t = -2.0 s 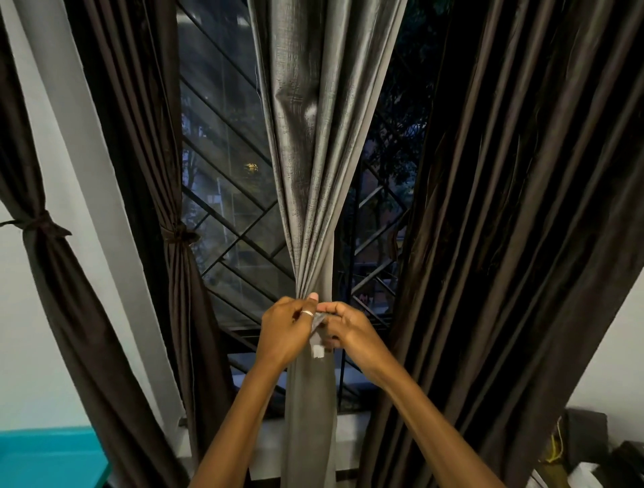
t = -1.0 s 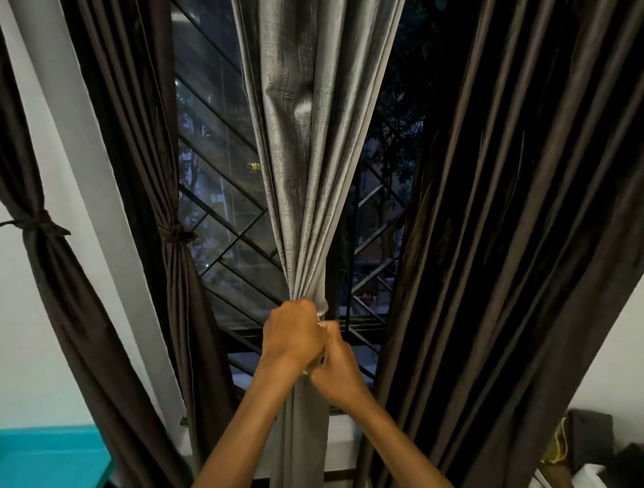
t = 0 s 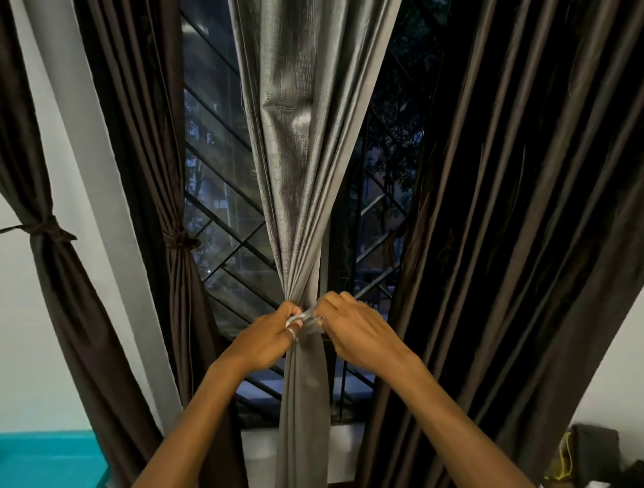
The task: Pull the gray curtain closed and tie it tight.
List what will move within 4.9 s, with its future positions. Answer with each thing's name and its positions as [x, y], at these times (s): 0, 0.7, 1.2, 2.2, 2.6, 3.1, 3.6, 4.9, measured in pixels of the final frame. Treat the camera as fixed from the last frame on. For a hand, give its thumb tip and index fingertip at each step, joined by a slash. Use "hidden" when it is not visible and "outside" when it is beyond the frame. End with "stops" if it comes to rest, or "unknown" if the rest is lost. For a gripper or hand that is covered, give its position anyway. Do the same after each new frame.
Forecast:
gray curtain: [300, 201] [309, 202] [306, 205] [308, 206] [309, 207] [312, 210] [308, 217] [321, 205]
gray fabric tie: [307, 319] [304, 315] [299, 323] [302, 320] [306, 319] [316, 324] [311, 326] [322, 286]
left hand: [302, 319]/[299, 326] [300, 325]/[304, 328] [305, 332]/[297, 327] [309, 319]/[302, 325] [306, 320]/[305, 315] [306, 317]/[301, 326] [285, 318]/[280, 333] [319, 353]/[315, 348]
right hand: [329, 323]/[320, 318] [303, 307]/[300, 302] [305, 312]/[305, 311] [306, 337]/[301, 329] [309, 334]/[304, 326] [326, 329]/[321, 328] [345, 328]/[342, 326] [352, 365]/[346, 358]

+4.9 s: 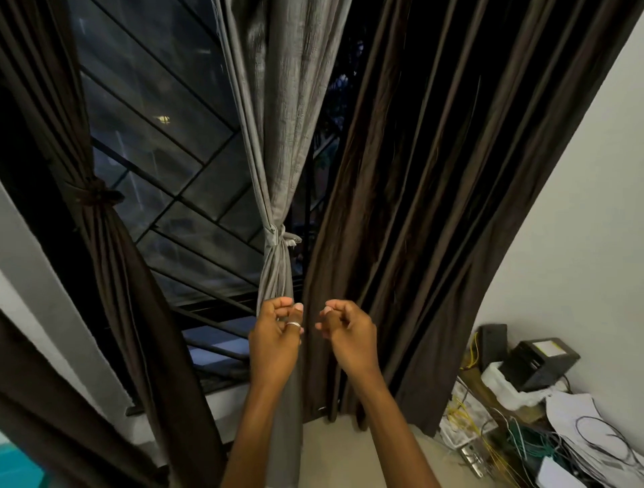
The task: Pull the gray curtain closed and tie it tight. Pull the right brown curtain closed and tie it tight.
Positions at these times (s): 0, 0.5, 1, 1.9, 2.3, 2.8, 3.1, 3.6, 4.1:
brown curtain: [370, 176] [370, 176] [370, 176] [412, 163] [421, 161] [412, 147] [404, 142] [403, 135] [420, 138]
left hand: [297, 306]/[293, 301] [343, 290]/[344, 286] [343, 286]/[345, 284] [406, 206]/[385, 204] [396, 196]/[385, 219] [373, 188]/[364, 216] [361, 186]/[357, 213] [347, 182]/[339, 206] [384, 194]/[380, 212]
right hand: [331, 311]/[325, 306] [368, 291]/[363, 289] [341, 195]/[349, 203] [392, 226]/[393, 240] [386, 243]/[390, 254] [422, 178]/[442, 175] [419, 182]/[428, 180] [450, 189]/[457, 198] [398, 200]/[400, 209]

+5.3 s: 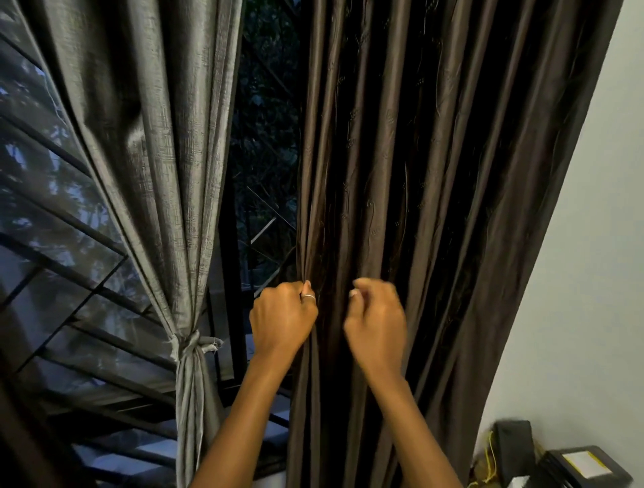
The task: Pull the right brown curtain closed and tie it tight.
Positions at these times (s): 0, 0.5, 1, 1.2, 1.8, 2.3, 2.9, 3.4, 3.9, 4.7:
brown curtain: [352, 231] [346, 230] [359, 234] [359, 239] [358, 235] [359, 230] [365, 226] [352, 231] [343, 226] [342, 217]
left hand: [305, 281]/[302, 313] [265, 272]/[256, 304] [317, 282]/[308, 314] [321, 284]/[327, 309] [342, 272]/[313, 309] [328, 274]/[317, 298] [294, 269]/[280, 301] [320, 278]/[308, 310] [331, 280]/[330, 310] [335, 279]/[326, 309]
right hand: [355, 291]/[357, 281] [409, 268]/[413, 269] [348, 291]/[349, 299] [331, 295]/[328, 301] [326, 301]/[323, 303] [330, 297]/[325, 312] [431, 261]/[439, 273] [378, 282]/[378, 291] [338, 290]/[332, 287] [340, 296]/[334, 302]

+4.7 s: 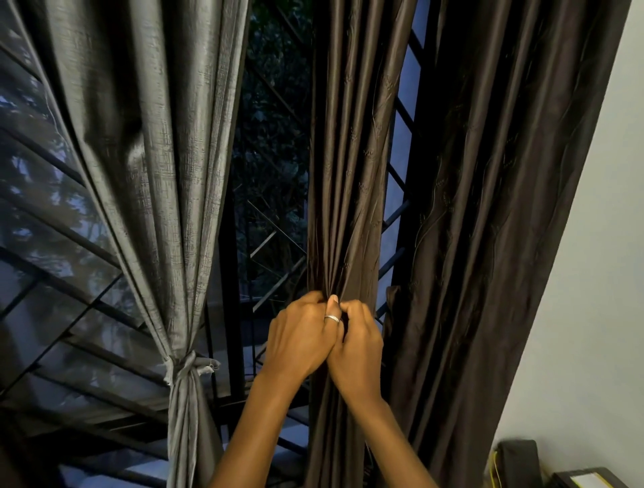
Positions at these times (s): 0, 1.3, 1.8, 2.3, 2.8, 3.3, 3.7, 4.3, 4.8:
brown curtain: [342, 231] [344, 224] [342, 217] [334, 220] [343, 228] [345, 232] [342, 229] stops
left hand: [334, 294]/[325, 325] [334, 274]/[330, 276] [330, 277]/[338, 278] [320, 269]/[315, 274] [335, 320]/[331, 294] [337, 298]/[333, 291] [341, 297]/[335, 271] [339, 300]/[332, 268] [333, 296]/[316, 300]
right hand: [339, 312]/[333, 318] [357, 270]/[364, 256] [345, 273]/[340, 256] [346, 276]/[345, 259] [350, 285]/[357, 297] [344, 291]/[331, 275] [346, 306]/[331, 286] [335, 299]/[328, 280] [334, 290]/[336, 295]

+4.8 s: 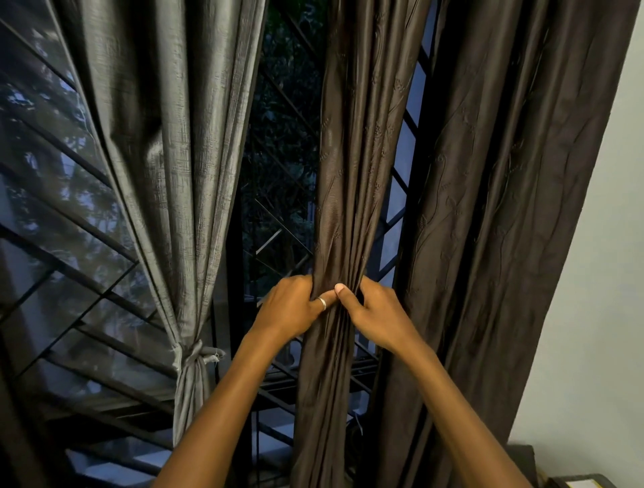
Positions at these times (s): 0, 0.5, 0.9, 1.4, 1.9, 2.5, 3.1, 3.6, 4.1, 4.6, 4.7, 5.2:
brown curtain: [346, 226] [344, 230] [348, 227] [346, 226] [347, 223] [348, 219] [344, 214] [348, 212] [349, 208] [351, 200] [352, 199] [361, 205]
brown fabric tie: hidden [356, 290] [342, 291] [338, 289] [339, 283] [337, 287] [327, 285] [340, 284] [336, 279] [341, 273] [341, 273] [347, 276]
left hand: [337, 291]/[320, 295] [327, 290]/[325, 287] [328, 279]/[336, 291] [327, 293]/[332, 294] [328, 278]/[325, 295] [327, 285]/[328, 295] [319, 294]/[321, 296] [319, 307]/[324, 303] [334, 299]/[330, 294] [325, 306]/[332, 298] [324, 301]/[330, 299] [340, 296]/[333, 314]
right hand: [338, 285]/[340, 290] [357, 292]/[359, 285] [364, 284]/[343, 281] [345, 297]/[342, 282] [323, 318]/[327, 302] [348, 301]/[338, 286] [335, 283]/[336, 286] [337, 271]/[338, 283] [335, 273]/[336, 285] [336, 272]/[336, 286] [337, 271]/[336, 285] [342, 277]/[347, 270]

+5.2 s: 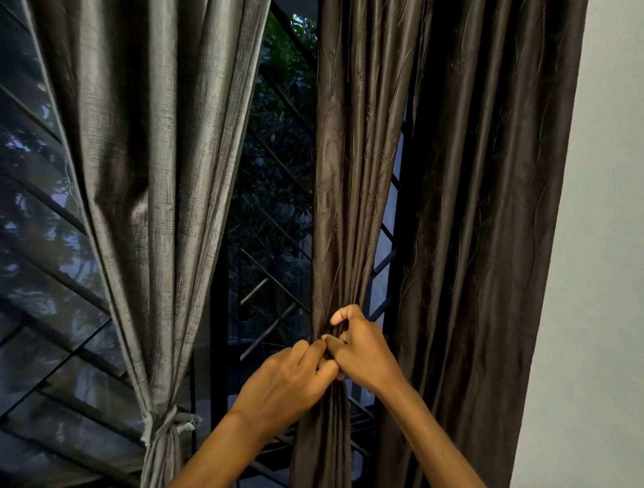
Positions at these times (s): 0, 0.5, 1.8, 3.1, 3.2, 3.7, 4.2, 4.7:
brown curtain: [342, 262] [332, 265] [331, 274] [323, 279] [327, 276] [330, 283] stops
brown fabric tie: [330, 334] [334, 344] [324, 356] [312, 347] [316, 343] [324, 330] stops
left hand: [322, 357]/[316, 376] [319, 357]/[324, 349] [312, 356]/[312, 356] [283, 353]/[282, 355] [288, 359]/[285, 353] [323, 392]/[318, 398] [332, 403]/[340, 409] [351, 421]/[368, 413]
right hand: [326, 334]/[330, 327] [331, 351]/[324, 349] [346, 365]/[335, 352] [340, 361]/[332, 360] [341, 363]/[334, 358] [370, 394]/[371, 379] [408, 359]/[425, 354] [398, 363]/[415, 376]

